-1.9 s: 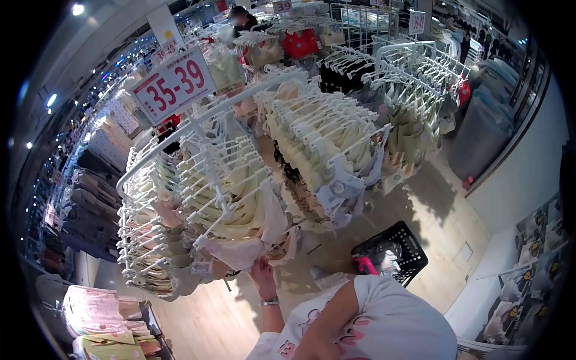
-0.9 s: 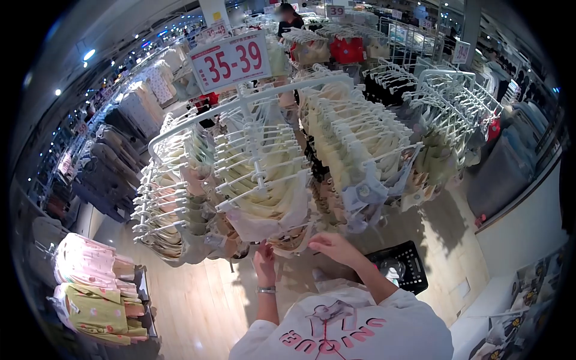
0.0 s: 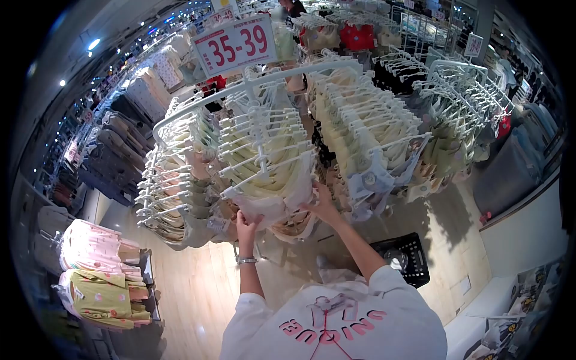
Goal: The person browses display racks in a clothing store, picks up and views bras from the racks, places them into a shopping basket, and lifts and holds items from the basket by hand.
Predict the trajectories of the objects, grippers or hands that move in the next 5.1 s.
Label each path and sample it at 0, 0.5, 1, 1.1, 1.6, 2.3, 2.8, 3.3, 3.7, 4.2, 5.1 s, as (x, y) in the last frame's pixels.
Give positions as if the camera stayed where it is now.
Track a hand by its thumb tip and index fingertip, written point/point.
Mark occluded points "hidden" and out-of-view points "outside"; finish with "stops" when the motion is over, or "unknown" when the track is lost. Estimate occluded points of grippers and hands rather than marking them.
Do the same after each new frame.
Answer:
black shopping basket with pink handle: (400, 260) (400, 260) (400, 260) (400, 260) (400, 260) (400, 260) (400, 260) (400, 260) (389, 266) (374, 269) (362, 284)
left hand: (261, 217)/(249, 206) (258, 219)/(256, 211) (257, 216)/(251, 209) (257, 215)/(249, 208) (239, 198)/(227, 186) (238, 197)/(241, 192) (239, 202)/(242, 196) (245, 233)/(237, 229) (315, 290)/(316, 288) (343, 295)/(342, 279) (368, 345)/(361, 337)
right hand: (301, 206)/(315, 180) (303, 206)/(307, 198) (312, 206)/(313, 205) (312, 207)/(314, 206) (319, 204)/(315, 206) (335, 217)/(329, 218) (334, 226)/(329, 226) (346, 239)/(344, 238) (371, 270)/(379, 260) (354, 291)/(360, 284) (372, 341)/(375, 335)

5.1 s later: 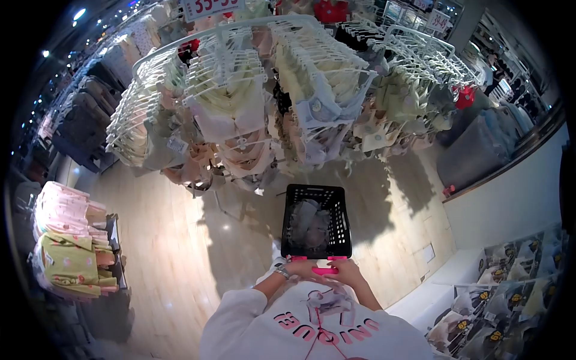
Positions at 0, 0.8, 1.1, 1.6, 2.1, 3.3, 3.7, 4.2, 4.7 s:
black shopping basket with pink handle: (316, 222) (312, 265) (305, 269) (288, 296) (287, 304) (300, 273) (297, 266) (311, 266) (329, 261)
left hand: (323, 280)/(316, 274) (371, 294)/(361, 297) (369, 294)/(360, 297) (348, 304)/(341, 303) (347, 286)/(342, 287) (348, 269)/(343, 273) (338, 286)/(331, 287) (284, 287)/(284, 285) (285, 259)/(285, 258)
right hand: (326, 274)/(330, 268) (369, 271)/(370, 270) (364, 268)/(367, 267) (335, 287)/(339, 285) (327, 273)/(332, 270) (335, 249)/(339, 247) (335, 262)/(340, 262) (299, 300)/(308, 291) (293, 278)/(297, 273)

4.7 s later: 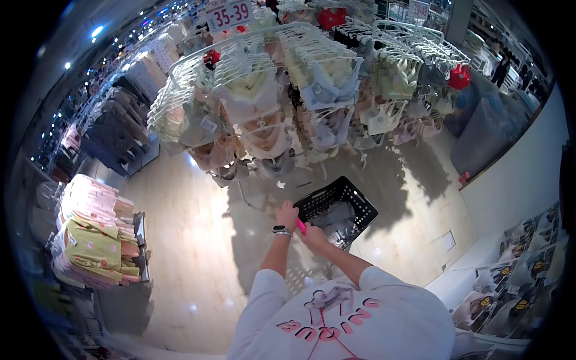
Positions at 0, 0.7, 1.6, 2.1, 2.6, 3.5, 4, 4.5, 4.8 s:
black shopping basket with pink handle: (336, 214) (370, 195) (413, 175) (424, 165) (438, 160) (455, 153) (455, 152) (467, 137) (467, 137)
left hand: (296, 214)/(296, 214) (340, 182)/(338, 182) (401, 154)/(400, 153) (417, 150)/(417, 148) (434, 153)/(436, 149) (458, 151)/(458, 147) (456, 124)/(455, 128) (435, 84)/(435, 84) (436, 86)/(435, 86)
right hand: (303, 232)/(307, 228) (340, 202)/(344, 198) (401, 170)/(404, 170) (418, 165)/(422, 165) (437, 164)/(441, 168) (463, 155)/(465, 159) (463, 153)/(464, 160) (449, 89)/(447, 91) (448, 83)/(443, 83)

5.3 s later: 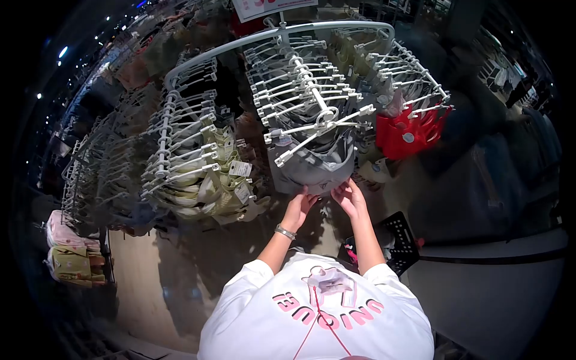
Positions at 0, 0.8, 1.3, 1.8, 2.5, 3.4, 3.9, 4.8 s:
black shopping basket with pink handle: (387, 245) (387, 245) (387, 245) (387, 245) (383, 254) (361, 269) (332, 286) (330, 307)
dark gray bra on hanger: (315, 171) (317, 171) (316, 166) (310, 167) (310, 157) stops
left hand: (303, 187)/(311, 186) (310, 181)/(312, 176) (310, 177)/(313, 172) (303, 183)/(305, 178) (351, 254)/(353, 257) (330, 303)/(333, 288) (308, 319)/(312, 313) outside/(319, 358)
right hand: (349, 177)/(346, 179) (346, 176)/(343, 172) (338, 163)/(336, 161) (339, 172)/(335, 170) (367, 259)/(375, 253) (331, 292)/(336, 285) (311, 320)/(315, 312) (354, 354)/(357, 355)

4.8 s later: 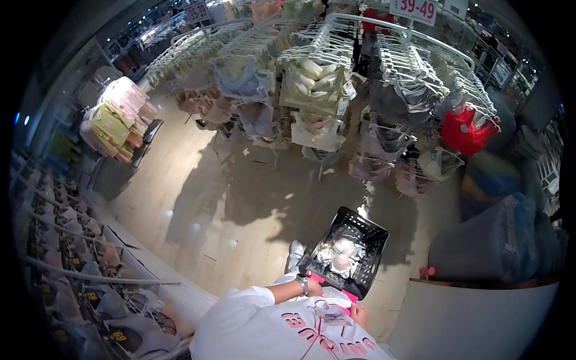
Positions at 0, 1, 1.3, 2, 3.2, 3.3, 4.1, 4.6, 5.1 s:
black shopping basket with pink handle: (348, 253) (321, 250) (314, 246) (306, 239) (303, 233) (302, 233) (289, 244) stops
white and gray patterned bra: (337, 254) (337, 254) (337, 254) (294, 239) (303, 249) (302, 247) (245, 279) (252, 239) (248, 243)
left hand: (315, 298)/(313, 296) (322, 317)/(323, 309) (311, 291)/(312, 288) (296, 248)/(295, 250) (309, 254)/(310, 254) (311, 254)/(312, 255) (207, 284)/(218, 287) (177, 245)/(179, 243) (173, 243)/(180, 234)
right hand: (352, 304)/(353, 309) (363, 279)/(363, 282) (373, 257)/(374, 256) (363, 240)/(369, 229) (356, 231)/(362, 221) (355, 228)/(360, 218) (281, 246)/(266, 246) (322, 236)/(314, 228) (316, 247)/(315, 233)

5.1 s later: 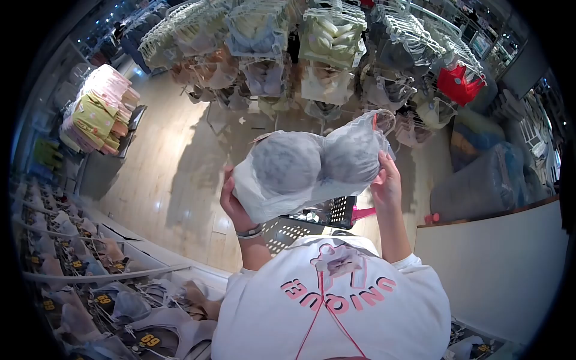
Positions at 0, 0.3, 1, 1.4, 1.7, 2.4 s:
white and gray patterned bra: (311, 167) (328, 175) (279, 214) (321, 212) (323, 198) (363, 201)
left hand: (227, 179)/(235, 167) (269, 184)/(296, 175) (292, 211)/(313, 218) (290, 207)/(304, 213) (312, 207)/(323, 210) (382, 200)/(384, 198)
right hand: (384, 154)/(378, 145) (377, 157)/(368, 146) (324, 214)/(314, 219) (358, 188)/(353, 189) (369, 179)/(367, 180) (377, 179)/(376, 177)

